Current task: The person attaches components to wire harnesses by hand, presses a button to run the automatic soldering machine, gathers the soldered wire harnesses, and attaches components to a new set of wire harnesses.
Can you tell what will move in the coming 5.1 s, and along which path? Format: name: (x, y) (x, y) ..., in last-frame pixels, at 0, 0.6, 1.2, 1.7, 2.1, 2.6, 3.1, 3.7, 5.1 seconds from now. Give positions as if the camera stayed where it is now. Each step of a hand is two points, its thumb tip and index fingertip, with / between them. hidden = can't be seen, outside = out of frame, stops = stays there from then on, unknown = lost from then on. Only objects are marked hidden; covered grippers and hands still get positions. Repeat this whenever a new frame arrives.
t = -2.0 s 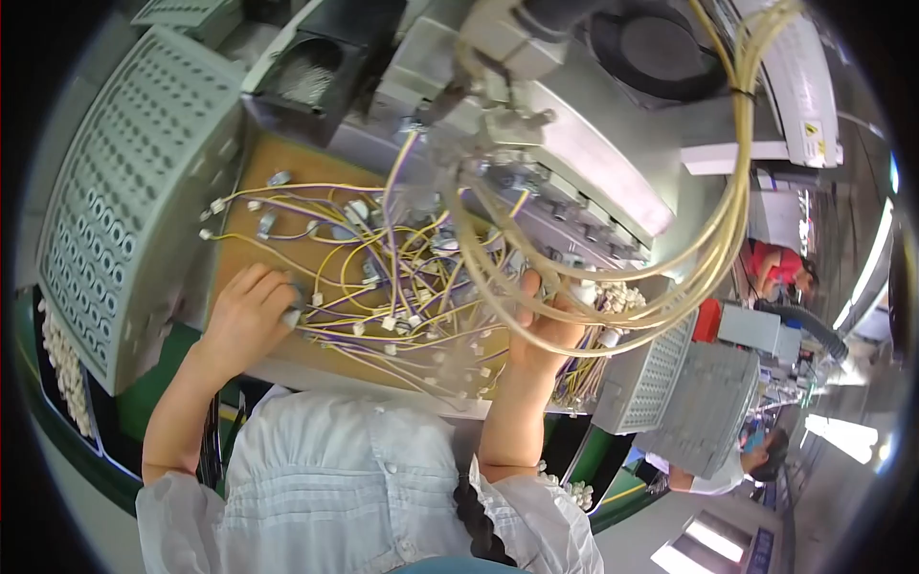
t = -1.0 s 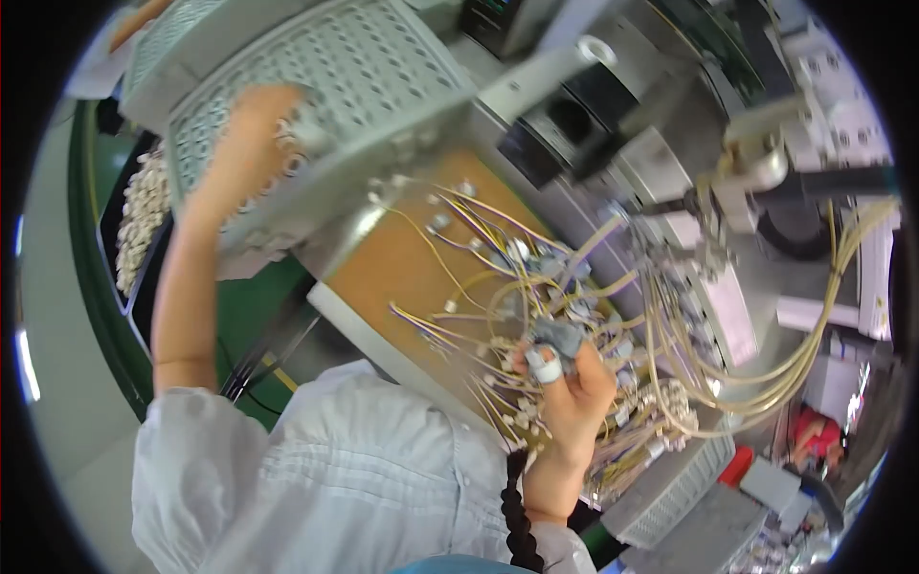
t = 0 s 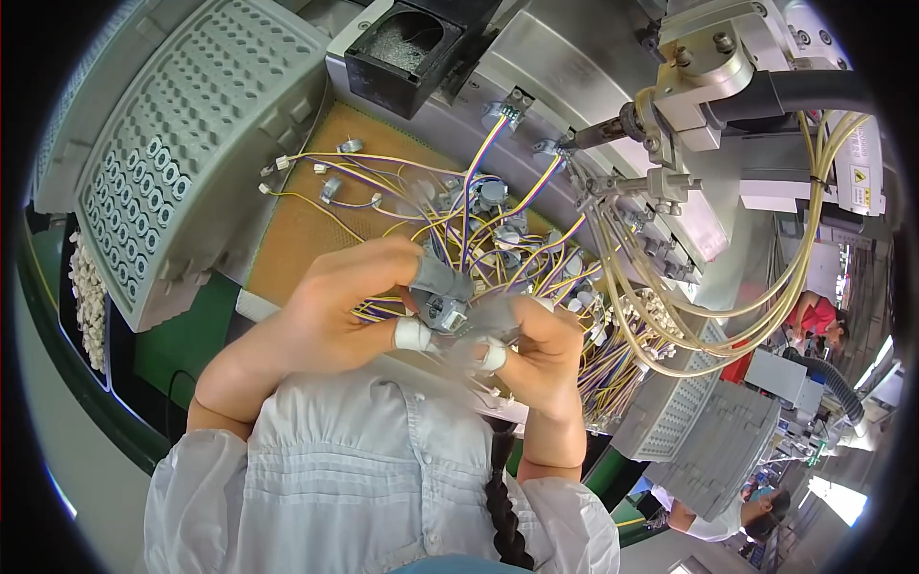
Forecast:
yellow and purple wire harness: (467, 344) (472, 357) (471, 353) (587, 324) (611, 281) hidden hidden hidden hidden
small round metal motor: (444, 311) (457, 340) (477, 333) (614, 313) (643, 265) hidden hidden hidden hidden
yellow and purple wire harness: hidden hidden hidden (377, 311) (412, 305) (419, 303) (411, 290) (421, 290) (506, 384)
small round metal motor: hidden hidden hidden hidden hidden hidden (151, 145) (232, 208) (520, 369)
left hand: (421, 331)/(432, 290) (410, 328)/(433, 316) (438, 328)/(458, 289) (289, 316)/(292, 296) (322, 293)/(327, 278) (360, 297)/(354, 268) (127, 163)/(127, 125) (218, 220)/(218, 172) (446, 313)/(451, 282)
right hand: (452, 349)/(474, 330) (461, 363)/(471, 355) (459, 337)/(455, 309) (652, 317)/(625, 281) (658, 269)/(622, 253) (415, 338)/(444, 276) (409, 298)/(403, 260) (403, 295)/(415, 280) (501, 373)/(512, 358)

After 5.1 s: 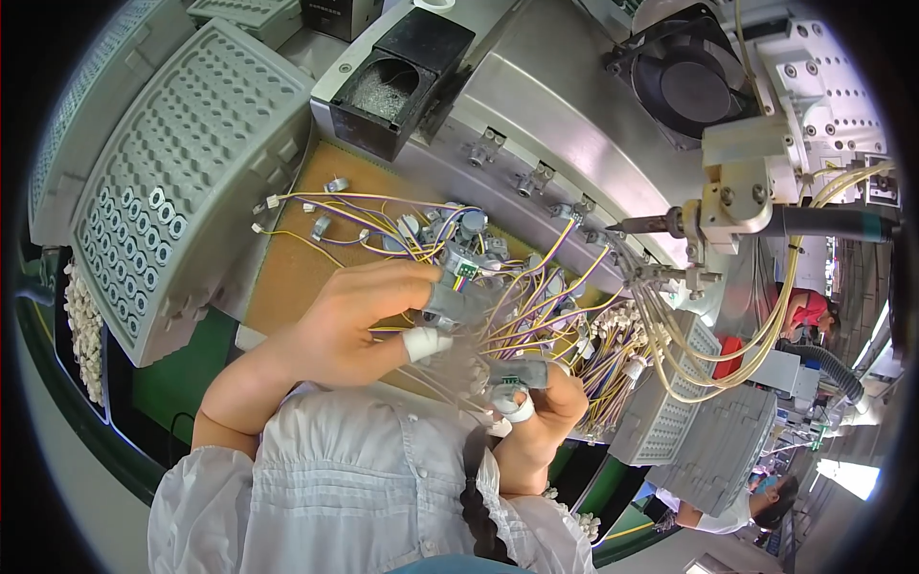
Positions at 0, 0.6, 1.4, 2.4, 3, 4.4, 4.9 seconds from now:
round motor with yellow and purple wires: (459, 268) (483, 299) (480, 286) (488, 290) (599, 261) (602, 272) (586, 269)
left hand: (435, 341)/(437, 312) (444, 369)/(459, 342) (450, 345)/(471, 322) (455, 348)/(468, 323) (555, 316)/(572, 289) (592, 299)/(616, 275) (524, 329)/(559, 291)
right hand: (489, 392)/(499, 378) (654, 341)/(668, 331) (646, 316)/(657, 310) (655, 314)/(667, 310) (654, 319)/(660, 309) (638, 321)/(651, 318) (643, 325)/(658, 311)

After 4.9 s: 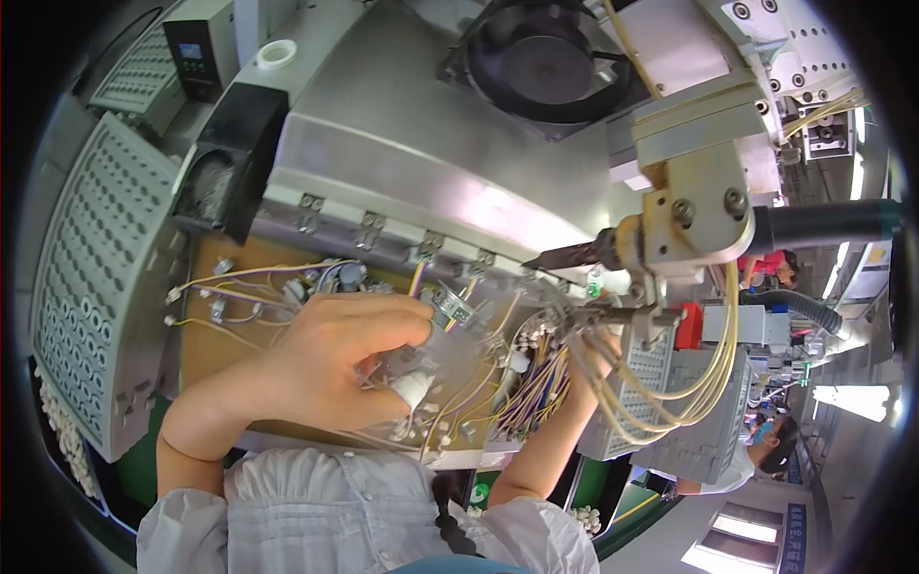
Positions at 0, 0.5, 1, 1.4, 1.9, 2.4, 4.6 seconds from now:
round motor with yellow and purple wires: (455, 309) (273, 271) stops
yellow and purple wire harness: hidden (378, 403) (328, 431) (336, 439) (341, 451) (369, 447) hidden
small round metal motor: hidden hidden (294, 416) (310, 417) (322, 432) (351, 433) hidden
left hand: (396, 387)/(421, 343) (263, 329)/(271, 295) (296, 435)/(290, 393) (298, 433)/(295, 402) (306, 443)/(303, 416) (320, 439)/(341, 415) (275, 422)/(273, 385)
right hand: (572, 329)/(585, 310) (397, 419)/(402, 401) (314, 431)/(327, 416) (319, 446)/(352, 431) (329, 457)/(354, 443) (356, 452)/(351, 424) (293, 422)/(309, 404)

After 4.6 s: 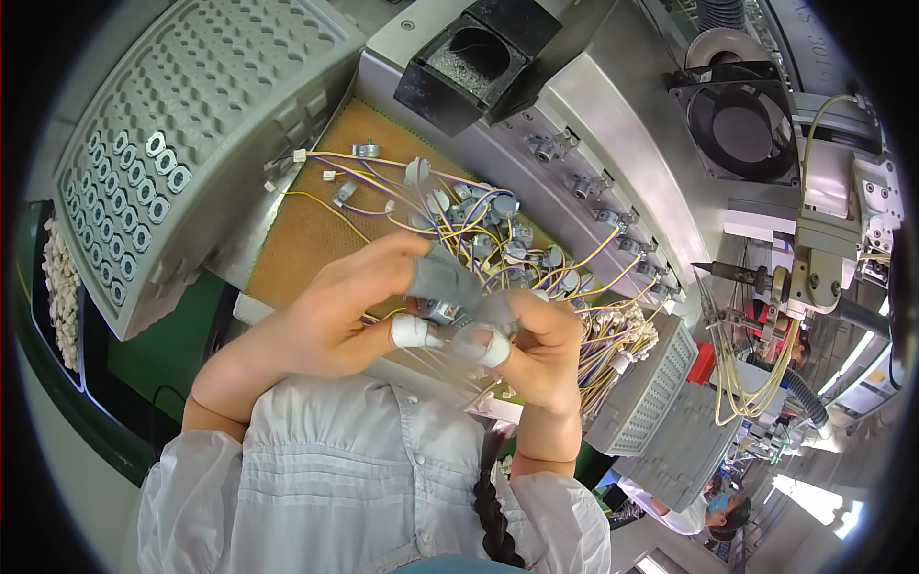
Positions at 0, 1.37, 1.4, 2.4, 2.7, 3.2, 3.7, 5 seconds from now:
yellow and purple wire harness: (467, 342) (502, 269) (514, 261) (501, 196) stops
small round metal motor: (444, 309) (524, 227) (535, 216) (550, 149) stops
yellow and purple wire harness: hidden hidden hidden (465, 317) (533, 308) (531, 282) (438, 281) (460, 336)
small round metal motor: hidden hidden hidden hidden (144, 138) (231, 183) (386, 248) (439, 304)
left hand: (429, 334)/(447, 292) (356, 320)/(369, 304) (357, 315)/(369, 300) (311, 248)/(306, 204) (125, 159)/(129, 127) (218, 209)/(205, 140) (379, 259)/(383, 219) (413, 323)/(435, 283)
right hand: (452, 338)/(465, 322) (535, 235)/(484, 227) (544, 225)/(492, 217) (464, 305)/(457, 274) (535, 323)/(510, 265) (540, 275)/(546, 238) (434, 324)/(441, 274) (447, 337)/(464, 325)

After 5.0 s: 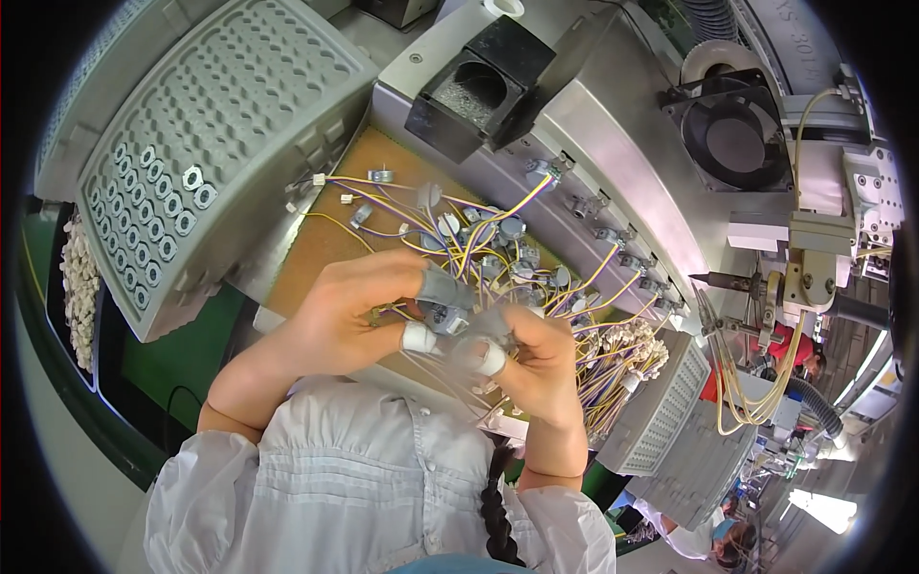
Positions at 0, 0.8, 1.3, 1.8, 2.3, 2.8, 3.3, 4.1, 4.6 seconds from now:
yellow and purple wire harness: (467, 349) (481, 345) (559, 357) (540, 277) (548, 250) (536, 263) stops
small round metal motor: (447, 317) (477, 323) (586, 314) (567, 245) (583, 219) (584, 207) stops
yellow and purple wire harness: hidden hidden hidden hidden (497, 374) (459, 346) (499, 358) (445, 317) (445, 335)
left hand: (422, 336)/(443, 298) (434, 340)/(461, 324) (374, 316)/(379, 272) (392, 332)/(402, 319) (454, 354)/(461, 339) (409, 329)/(414, 315) (464, 340)/(479, 320) (389, 310)/(383, 281) (369, 314)/(387, 303)
right hand: (454, 349)/(471, 339) (480, 315)/(471, 292) (572, 329)/(552, 309) (586, 251)/(539, 236) (571, 229)/(545, 209) (660, 336)/(667, 333) (581, 377)/(587, 356) (563, 314)/(576, 307) (604, 235)/(619, 243)

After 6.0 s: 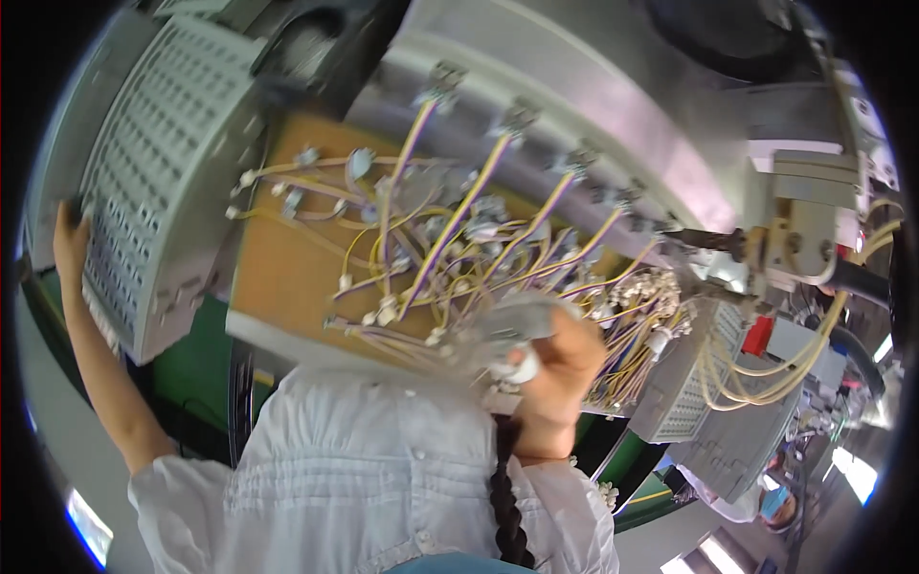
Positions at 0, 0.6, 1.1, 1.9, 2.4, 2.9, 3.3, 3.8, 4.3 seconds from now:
yellow and purple wire harness: (481, 352) (417, 363) (412, 366) (493, 312) (541, 216) (522, 228) stops
small round metal motor: (83, 210) (370, 335) (379, 347) (510, 273) (571, 170) stops
yellow and purple wire harness: hidden hidden hidden hidden (425, 367) (415, 357) (473, 340) (471, 293) (465, 352)
small round metal motor: hidden hidden hidden hidden hidden hidden (131, 202) (123, 214) (437, 319)
left hand: (75, 216)/(66, 197) (385, 353)/(389, 294) (359, 339)/(364, 319) (316, 330)/(323, 314) (377, 360)/(386, 345) (376, 348)/(383, 332) (115, 217)/(118, 179) (113, 229)/(104, 202) (422, 346)/(431, 291)
right hand: (476, 351)/(489, 323) (400, 368)/(436, 352) (399, 365)/(446, 354) (540, 288)/(501, 262) (583, 187)/(531, 173) (437, 354)/(446, 302) (476, 345)/(480, 320) (477, 323)/(486, 307) (451, 345)/(467, 325)

